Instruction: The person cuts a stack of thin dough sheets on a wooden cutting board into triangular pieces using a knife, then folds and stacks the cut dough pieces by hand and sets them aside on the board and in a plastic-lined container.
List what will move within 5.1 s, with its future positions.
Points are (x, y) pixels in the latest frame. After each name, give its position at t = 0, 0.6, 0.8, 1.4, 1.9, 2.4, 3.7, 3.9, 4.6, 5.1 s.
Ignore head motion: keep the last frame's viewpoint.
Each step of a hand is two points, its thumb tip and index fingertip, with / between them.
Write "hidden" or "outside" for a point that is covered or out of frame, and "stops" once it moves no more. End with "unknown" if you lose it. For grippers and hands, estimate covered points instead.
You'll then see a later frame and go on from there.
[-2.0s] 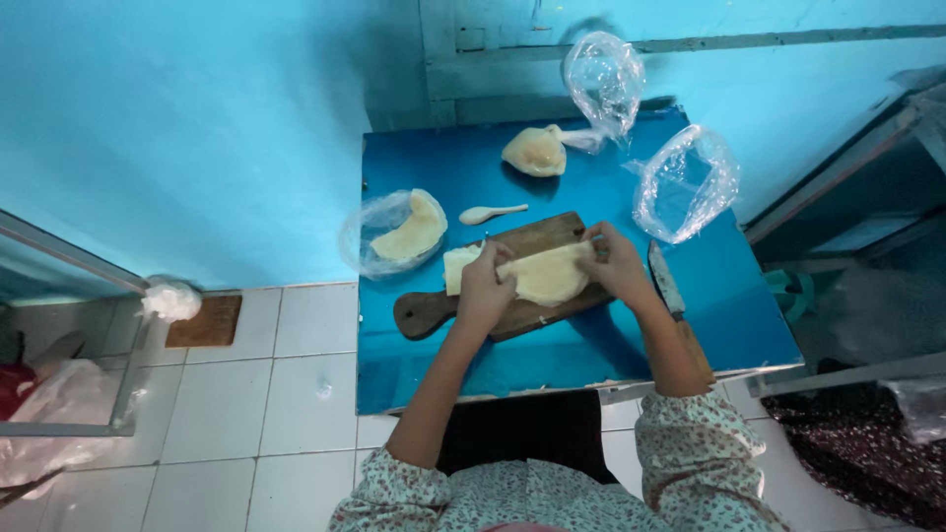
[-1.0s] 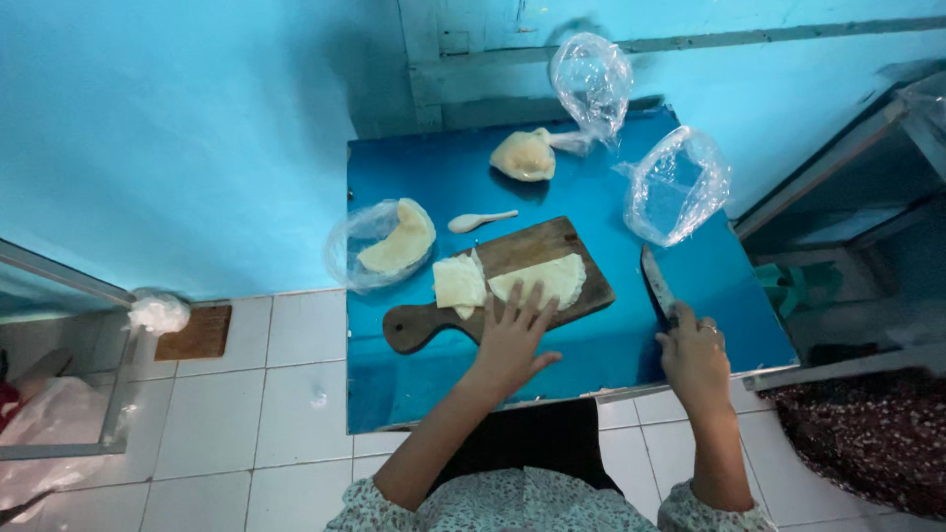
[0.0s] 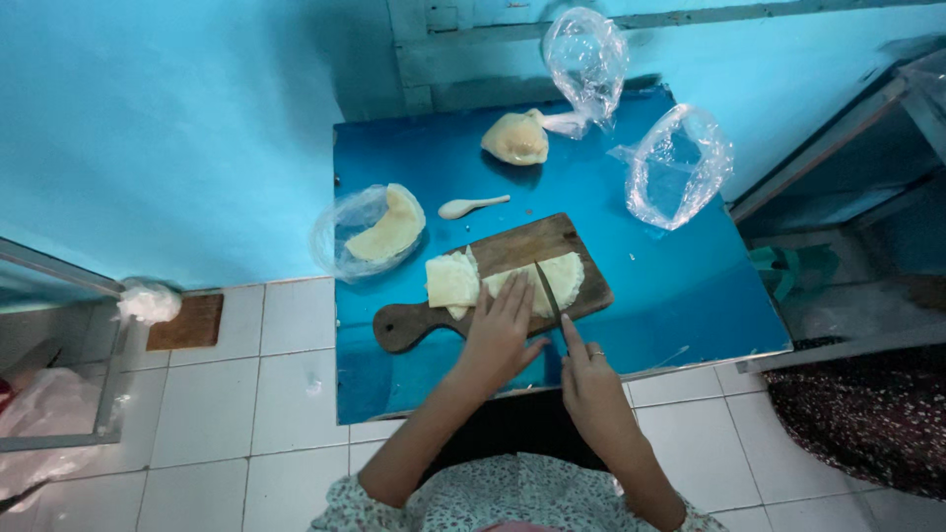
knife with wooden handle: (556, 307) (556, 315) (561, 317) (562, 320) (560, 310) (571, 303) (568, 321) (571, 327) (604, 338) (566, 338)
left hand: (546, 344)/(531, 283) (553, 354)/(536, 297) (559, 355)/(543, 298) (562, 355)/(544, 300) (559, 346)/(543, 294) (571, 340)/(554, 285) (563, 333)/(541, 276) (561, 333)/(539, 275) (517, 286)/(504, 259) (494, 284)/(483, 276)
right hand: (565, 364)/(570, 315) (562, 373)/(567, 325) (571, 376)/(575, 325) (574, 384)/(574, 332) (573, 372)/(574, 321) (581, 358)/(581, 310) (584, 383)/(584, 333) (589, 392)/(588, 340) (614, 378)/(612, 331) (587, 392)/(581, 345)

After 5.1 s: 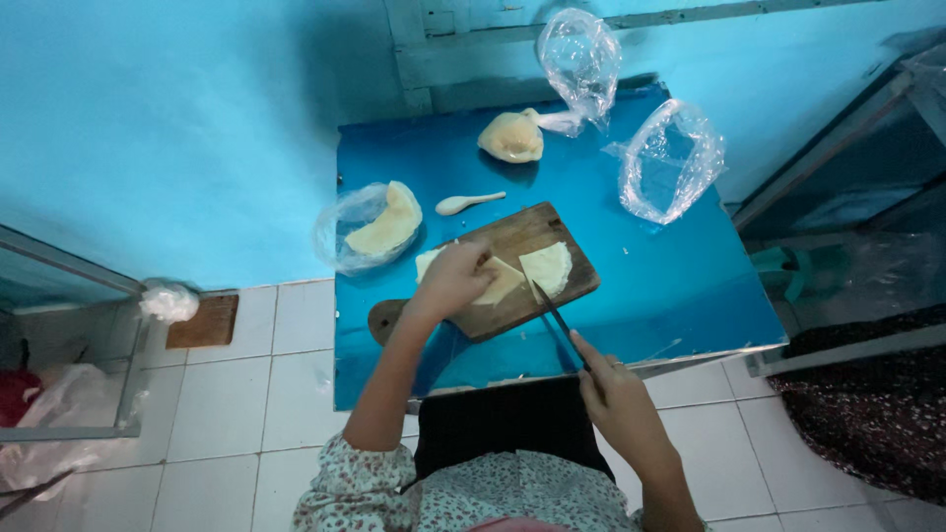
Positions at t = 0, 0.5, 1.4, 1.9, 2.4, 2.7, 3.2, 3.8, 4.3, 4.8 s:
knife with wooden handle: (562, 324) (620, 330) (605, 335) (590, 339) (588, 338) (588, 337) (593, 339) (595, 340) (602, 343) (607, 341)
wooden cutting board: (504, 270) (504, 270) (504, 270) (482, 293) (492, 293) (496, 292) (501, 291) stops
half-round stack of dough sheets: (389, 225) (389, 225) (389, 225) (389, 225) (389, 225) (389, 225) (389, 225) (389, 225) (389, 225) (393, 251)
pile of triangular dough pieces: (430, 266) (430, 266) (430, 266) (420, 294) (426, 296) (432, 296) (439, 293) (441, 293) (446, 292) (451, 286)
left hand: (493, 272)/(483, 264) (539, 256)/(528, 248) (531, 278)/(523, 253) (427, 288)/(426, 275) (426, 301)/(405, 308) (432, 302)/(408, 306) (431, 294)/(414, 301) (438, 293)/(420, 287) (432, 288)/(424, 279) (392, 245)/(381, 237)
right hand: (582, 377)/(577, 330) (620, 378)/(634, 331) (608, 382)/(619, 337) (595, 383)/(602, 339) (595, 384)/(602, 341) (596, 383)/(603, 340) (602, 385)/(610, 343) (603, 388)/(610, 344) (610, 392)/(617, 347) (614, 389)/(622, 346)

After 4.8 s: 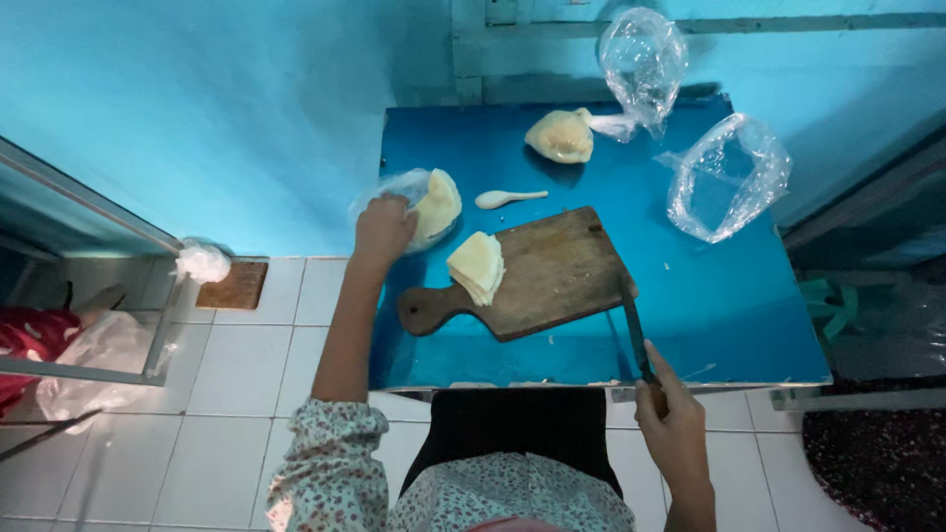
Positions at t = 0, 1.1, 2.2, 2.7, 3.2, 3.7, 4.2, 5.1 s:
knife with wooden handle: (637, 337) (645, 243) (631, 206) (647, 258) (648, 322) (584, 314) stops
half-round stack of dough sheets: (436, 208) (534, 219) (561, 267) (566, 274) (564, 284) (572, 286) stops
left hand: (420, 209)/(409, 199) (513, 219)/(506, 208) (532, 269)/(533, 257) (554, 329)/(555, 283) (517, 359)/(527, 293) (564, 359)/(557, 292) (570, 358)/(562, 294) (574, 356)/(570, 297)
right hand: (639, 387)/(653, 344) (633, 269)/(617, 262) (594, 247)/(617, 228) (620, 298)/(648, 291) (634, 359)/(648, 371) (583, 378)/(600, 322) stops

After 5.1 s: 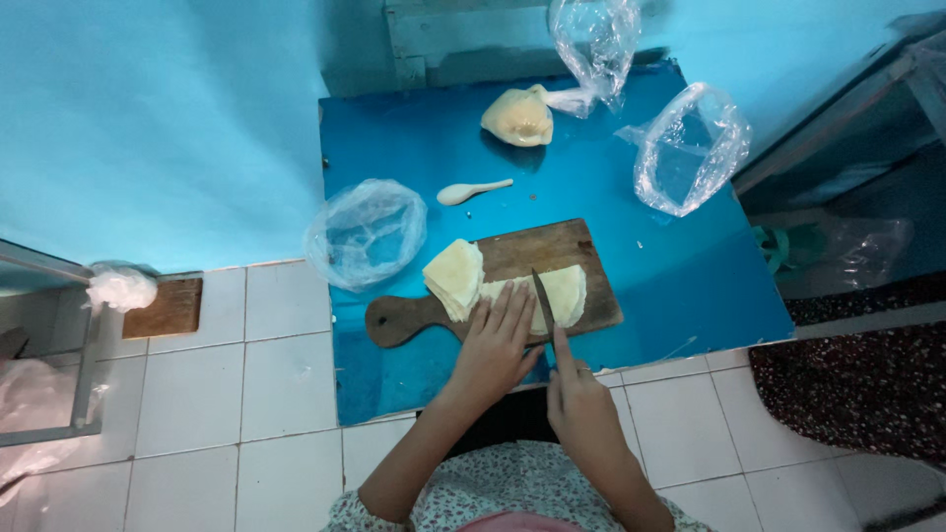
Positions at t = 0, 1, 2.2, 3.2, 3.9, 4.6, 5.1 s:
knife with wooden handle: (548, 316) (547, 318) (543, 307) (555, 333) (641, 266) (649, 278) (649, 278)
half-round stack of dough sheets: (534, 299) (534, 299) (534, 299) (534, 299) (535, 291) (566, 277) (556, 281)
left hand: (540, 351)/(530, 295) (529, 346)/(521, 298) (529, 339)/(530, 293) (526, 325)/(524, 280) (514, 291)/(508, 265) (548, 266)/(545, 254) (538, 272)/(527, 259)
right hand: (552, 377)/(563, 323) (551, 380)/(562, 324) (550, 371)/(557, 313) (567, 401)/(570, 337) (632, 288)/(643, 255) (561, 272)/(560, 247) (555, 278)/(569, 234)

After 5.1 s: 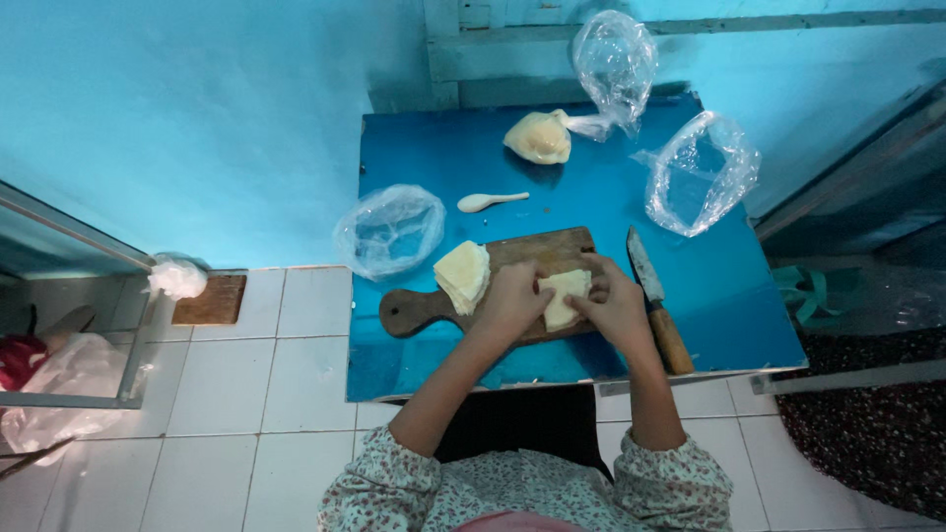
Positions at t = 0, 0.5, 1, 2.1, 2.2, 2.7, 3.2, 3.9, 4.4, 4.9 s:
half-round stack of dough sheets: (563, 296) (567, 297) (564, 303) (464, 259) (466, 258) (469, 256) (470, 257) (575, 235) (546, 251) (543, 259)
pile of triangular dough pieces: (463, 275) (463, 275) (463, 275) (460, 274) (462, 274) (470, 282) (472, 282) (476, 277) (419, 224) (393, 225)
left hand: (553, 290)/(543, 278) (551, 290)/(543, 278) (562, 298)/(551, 280) (445, 263)/(445, 251) (449, 265)/(452, 253) (460, 267)/(456, 258) (460, 264)/(461, 251) (484, 267)/(464, 259) (417, 208)/(417, 200) (395, 215)/(396, 191)
right hand: (568, 298)/(586, 256) (566, 303)/(585, 260) (569, 307)/(573, 272) (467, 285)/(472, 255) (465, 286)/(472, 253) (487, 275)/(486, 252) (487, 268)/(489, 256) (595, 231)/(594, 230) (561, 270)/(562, 254) (542, 286)/(554, 264)

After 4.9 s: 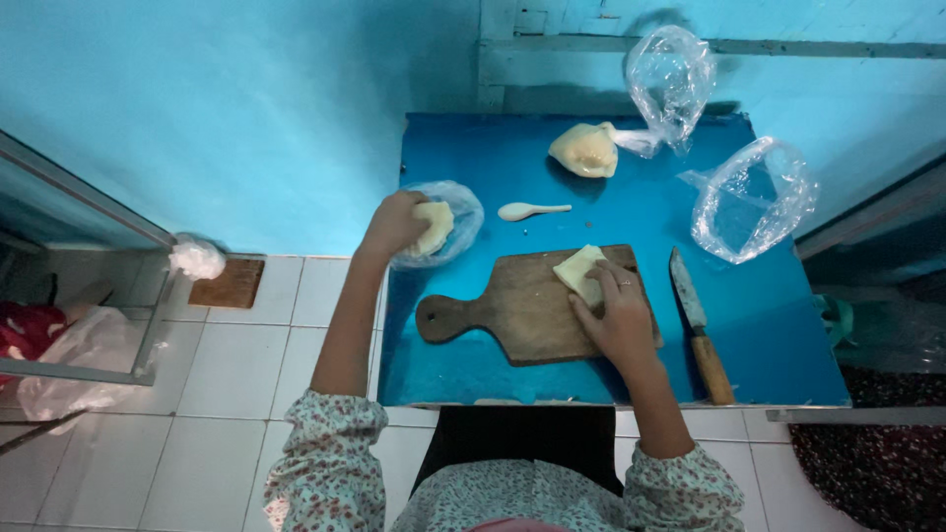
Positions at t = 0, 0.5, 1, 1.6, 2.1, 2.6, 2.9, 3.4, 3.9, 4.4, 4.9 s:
half-round stack of dough sheets: (581, 272) (578, 278) (583, 293) (547, 294) (540, 263) (537, 263) (546, 264) stops
single thin dough triangle: hidden hidden hidden hidden hidden hidden (590, 257) (554, 309) (561, 308) (564, 312) (566, 320)
left hand: (433, 216)/(435, 193) (519, 293)/(516, 267) (512, 287)/(507, 269) (536, 295)/(539, 279) (520, 261)/(517, 247) (519, 256)/(517, 249) (523, 256)/(521, 249) (535, 275)/(533, 269) (543, 333)/(542, 318) (538, 328)/(538, 321) (548, 345)/(548, 330)
right hand: (575, 298)/(589, 277) (593, 283)/(572, 246) (588, 299)/(593, 283) (557, 293)/(548, 279) (556, 278)/(555, 256) (551, 277)/(552, 268) (618, 252)/(610, 251) (570, 332)/(564, 312) (586, 312)/(597, 304) (588, 311)/(601, 308) (587, 322)/(595, 310)

